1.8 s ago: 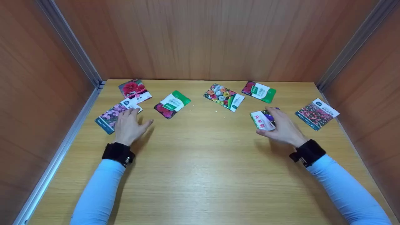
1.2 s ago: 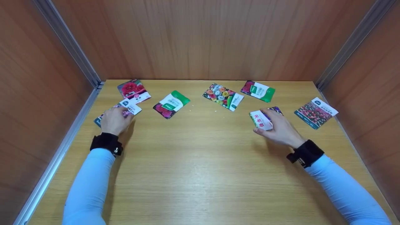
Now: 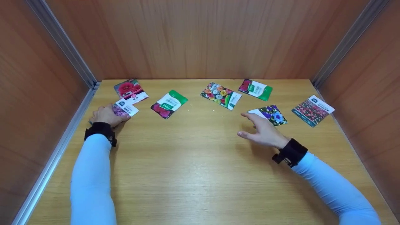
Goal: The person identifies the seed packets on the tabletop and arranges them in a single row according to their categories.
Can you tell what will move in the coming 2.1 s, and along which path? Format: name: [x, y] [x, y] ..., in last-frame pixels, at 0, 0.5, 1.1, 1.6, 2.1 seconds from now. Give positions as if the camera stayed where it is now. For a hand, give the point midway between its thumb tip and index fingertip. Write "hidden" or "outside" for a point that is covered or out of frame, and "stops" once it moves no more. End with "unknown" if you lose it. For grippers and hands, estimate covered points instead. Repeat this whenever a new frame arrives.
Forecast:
teal and white seed packet with pink-purple flowers: [117, 115] [117, 122] [118, 131] [119, 141] [119, 142]
right hand: [238, 124] [231, 129] [218, 136] [214, 139] [230, 127]

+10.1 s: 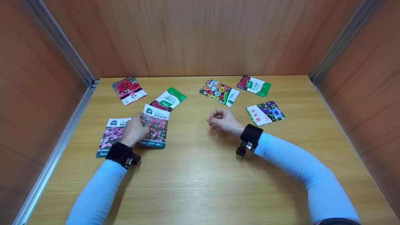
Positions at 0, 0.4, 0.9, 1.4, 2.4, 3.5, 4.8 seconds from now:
teal and white seed packet with small red and pink flowers: [154, 127] [151, 132] [151, 136] [149, 137] stops
left hand: [145, 120] [141, 128] [141, 134] [138, 134] [126, 98] [142, 94] [124, 92]
right hand: [207, 119] [208, 118] [210, 119] [211, 122] [212, 126] [218, 129] [209, 127]

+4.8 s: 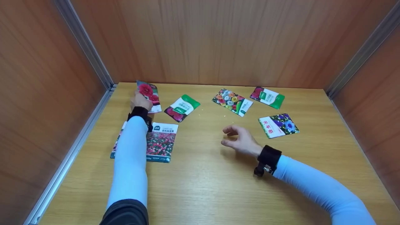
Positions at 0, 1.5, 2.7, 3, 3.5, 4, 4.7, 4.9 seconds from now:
seed packet with large red blooms: [149, 98] [189, 107] [191, 141] stops
left hand: [140, 97] [179, 106] [183, 139] [183, 145] [182, 149] [183, 149] [200, 143] unknown
right hand: [221, 136] [205, 121] [198, 140] [198, 141] [198, 143] [197, 140] [218, 101] unknown

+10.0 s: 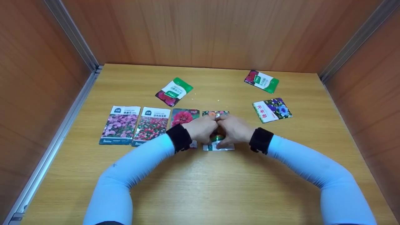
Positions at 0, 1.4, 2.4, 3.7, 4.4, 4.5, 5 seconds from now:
green and white seed packet with magenta flowers: [174, 92] [174, 92] [175, 91] [206, 85] [213, 95] [214, 94] hidden
left hand: [209, 138] [201, 110] [171, 90] [197, 82] [206, 95] [206, 98] unknown
right hand: [213, 137] [212, 127] [198, 101] [204, 89] [209, 96] [211, 95] unknown

